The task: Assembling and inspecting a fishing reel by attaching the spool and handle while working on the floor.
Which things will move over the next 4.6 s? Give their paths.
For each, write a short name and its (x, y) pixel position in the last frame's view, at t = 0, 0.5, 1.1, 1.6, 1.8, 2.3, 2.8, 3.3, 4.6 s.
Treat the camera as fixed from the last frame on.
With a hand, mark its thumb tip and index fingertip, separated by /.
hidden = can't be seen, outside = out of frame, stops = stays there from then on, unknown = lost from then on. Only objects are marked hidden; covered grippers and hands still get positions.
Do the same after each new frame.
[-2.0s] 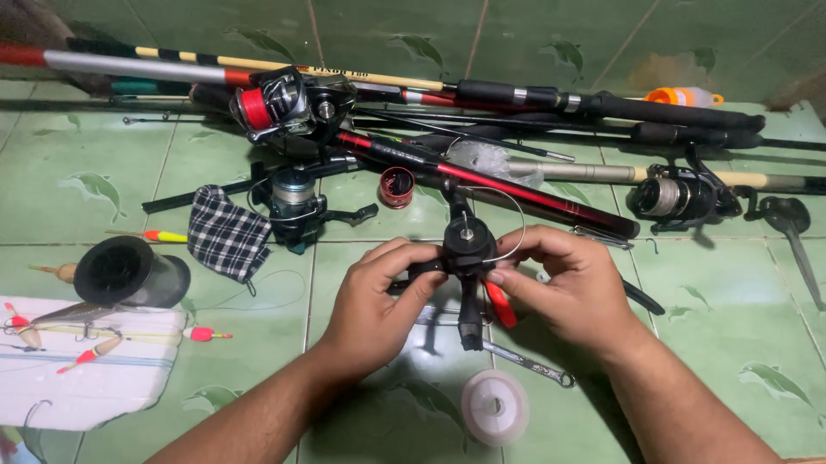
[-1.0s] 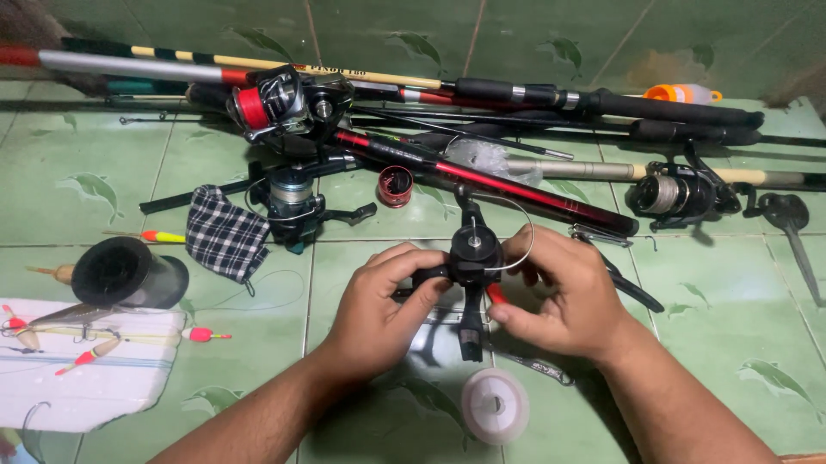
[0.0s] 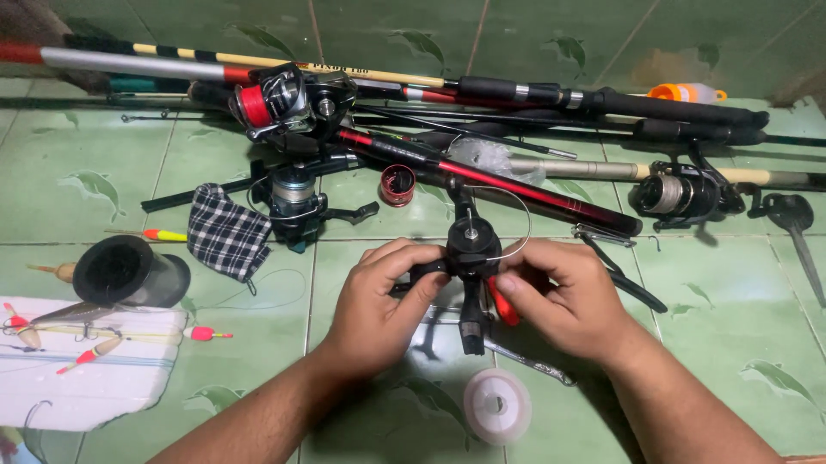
left hand: (446, 277)/(448, 257) (444, 277)/(448, 255) (440, 286)/(450, 255) (439, 279)/(446, 276) (449, 275)/(446, 279) (456, 281)/(448, 294) (443, 300)/(450, 287) (445, 295)/(457, 276) (444, 300)/(451, 290)
right hand: (502, 273)/(497, 278) (490, 282)/(489, 268) (493, 271)/(489, 262) (491, 274)/(493, 260) (496, 277)/(501, 268) (487, 269)/(486, 272) (491, 280)/(464, 278) (498, 282)/(489, 268) (494, 286)/(489, 282)

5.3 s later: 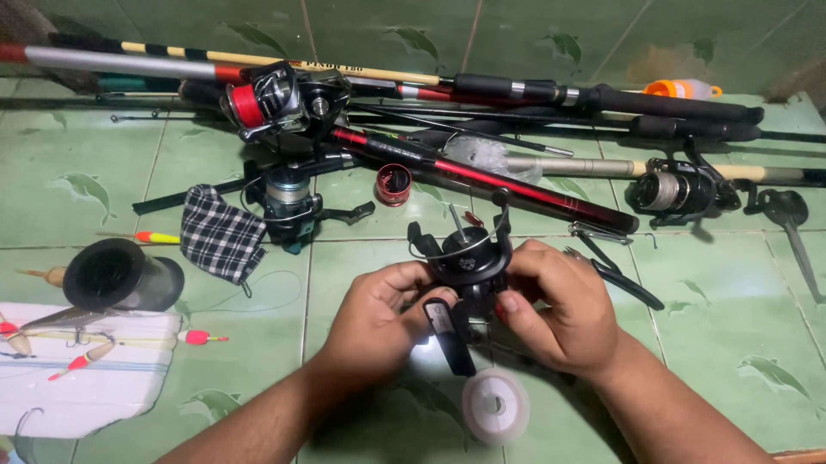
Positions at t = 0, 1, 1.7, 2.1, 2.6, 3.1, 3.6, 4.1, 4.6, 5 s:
black spinning reel: (467, 267) (472, 274) (440, 241) (444, 229) (470, 225) (508, 193) (526, 194) (529, 191) (508, 203) (506, 208)
left hand: (446, 307)/(457, 296) (453, 307)/(462, 291) (414, 269)/(413, 252) (418, 266)/(417, 243) (419, 265)/(422, 246) (433, 283)/(439, 256) (465, 373)/(442, 351) (423, 294)/(411, 276) (429, 286)/(413, 240) (420, 264)/(414, 222)
right hand: (502, 296)/(495, 270) (500, 292)/(484, 293) (472, 328)/(441, 338) (485, 294)/(479, 320) (496, 300)/(488, 330) (537, 266)/(514, 297) (575, 252)/(545, 294) (580, 253)/(545, 293) (549, 269)/(532, 307) (557, 275)/(536, 314)

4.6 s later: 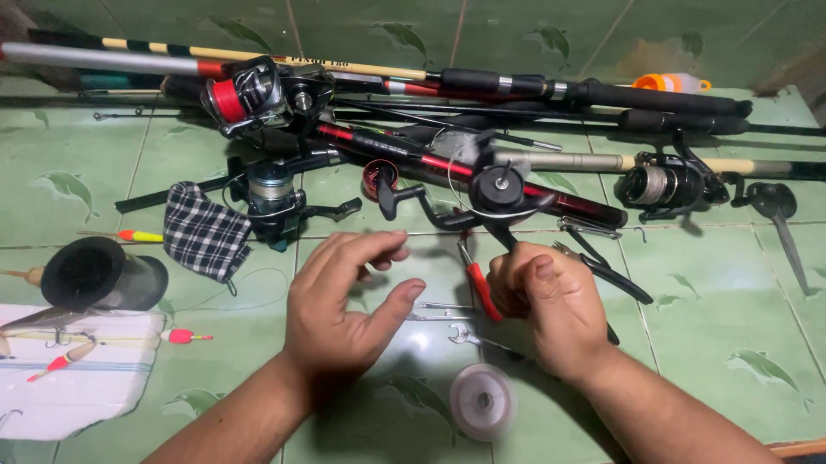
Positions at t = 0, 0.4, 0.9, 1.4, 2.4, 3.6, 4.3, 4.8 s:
black spinning reel: (496, 198) (494, 203) (508, 191) (502, 197) (533, 185) (489, 209) (494, 218) (439, 267)
left hand: (417, 282)/(400, 236) (408, 260)/(402, 218) (437, 298)/(438, 276) (434, 290)/(438, 271) (451, 379)/(425, 376) (448, 328)/(434, 313) (396, 312)/(364, 317) (421, 323)/(445, 275)
right hand: (536, 263)/(521, 302) (544, 269)/(524, 309) (556, 247)/(532, 289) (545, 240)/(523, 297) (597, 224)/(565, 285) (552, 255)/(541, 302) (612, 264)/(573, 321) (528, 285)/(548, 327)

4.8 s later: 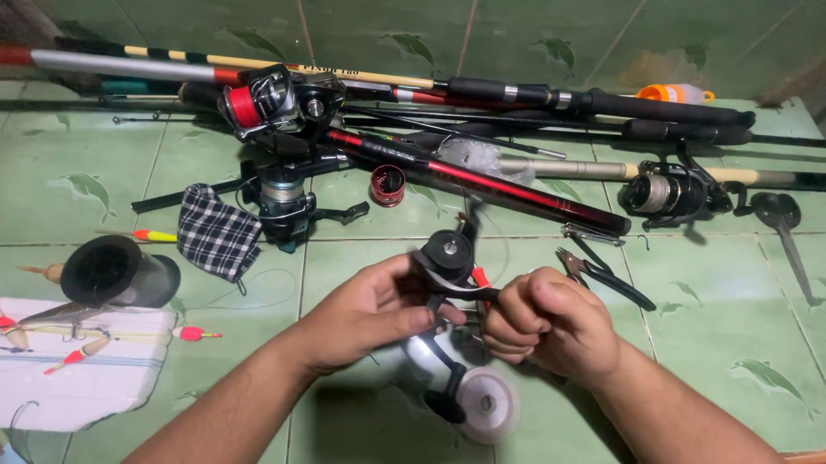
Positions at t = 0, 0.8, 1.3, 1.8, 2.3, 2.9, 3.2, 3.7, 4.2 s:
black spinning reel: (447, 268) (424, 281) (437, 265) (423, 244) (452, 252) (455, 259) (456, 264) (446, 277) (450, 278)
left hand: (429, 322)/(453, 276) (461, 305)/(432, 238) (425, 284)/(433, 263) (428, 275)/(416, 244) (422, 295)/(425, 271) (431, 306)/(430, 267) (416, 294)/(425, 280) (424, 298)/(427, 309) (425, 303)/(427, 306)
right hand: (534, 286)/(554, 327) (492, 297)/(473, 252) (491, 271)/(481, 263) (450, 309)/(459, 257) (478, 294)/(473, 283) (481, 300)/(479, 295) (483, 301)/(485, 298) (469, 311)/(485, 305) (470, 321)/(488, 323)

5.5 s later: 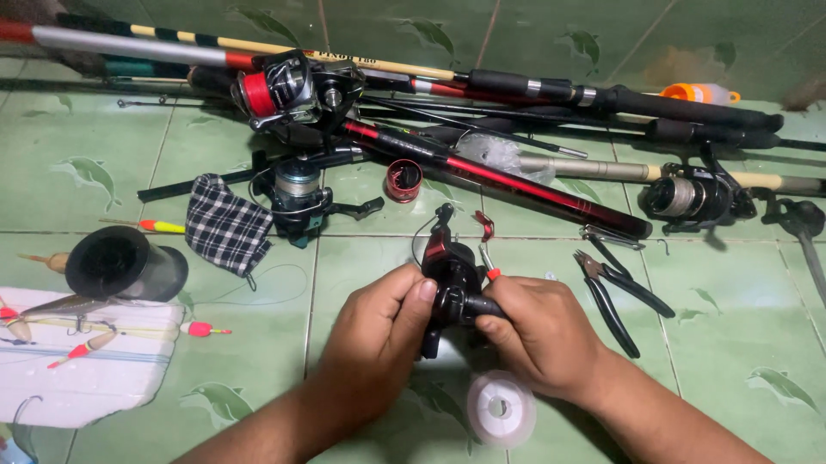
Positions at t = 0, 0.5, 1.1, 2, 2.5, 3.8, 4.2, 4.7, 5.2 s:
black spinning reel: (450, 281) (451, 271) (449, 258) (424, 324) (426, 335) stops
red reel spool: (403, 182) (403, 182) (403, 182) (403, 182) (403, 182) (415, 214) stops
black drag knob: (405, 175) (405, 175) (405, 175) (405, 175) (405, 175) hidden (432, 196) (454, 246) (458, 244)
left hand: (427, 290)/(428, 323) (424, 292)/(433, 311) (411, 268)/(443, 243) (426, 280)/(458, 299) (447, 298)/(448, 324) (446, 310)/(457, 321) (451, 319)/(463, 323) (449, 316)/(461, 322) (445, 318)/(462, 312)
right hand: (477, 320)/(498, 324) (465, 310)/(498, 304) (462, 367)/(442, 327) (504, 287)/(492, 256) (443, 224)/(417, 185) (437, 218)/(433, 201) (449, 200)/(449, 188) (470, 254)/(465, 240) (562, 301)/(555, 281)

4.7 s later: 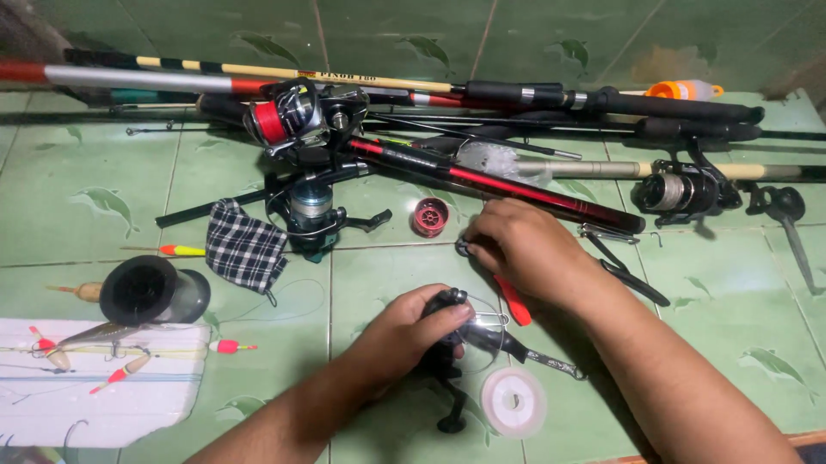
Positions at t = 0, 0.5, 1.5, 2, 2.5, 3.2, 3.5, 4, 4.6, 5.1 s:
black spinning reel: (448, 329) (446, 329) (447, 314) (454, 313) stops
red reel spool: (430, 218) (430, 218) (430, 218) (430, 218) (430, 218) (430, 218) (430, 218) (430, 218) (422, 221) (510, 231)
small white washer: hidden hidden (484, 308) (487, 311) (490, 313) (478, 316) (472, 312) (471, 312) stops
left hand: (463, 312)/(473, 317) (459, 313)/(474, 307) (440, 292)/(464, 283) (446, 294)/(474, 291) (449, 297)/(475, 287) (452, 300)/(475, 304) (445, 288)/(470, 312) (443, 286)/(468, 312) (445, 292)/(469, 305) (445, 291)/(468, 299)
right hand: (477, 253)/(472, 240) (564, 292)/(557, 274) (492, 306)/(486, 299) (498, 309)/(484, 304) (501, 310)/(489, 302) (509, 329)/(491, 321) (494, 330)/(481, 308) (505, 311)/(484, 275) (439, 241)/(406, 197) (520, 258)/(518, 209)

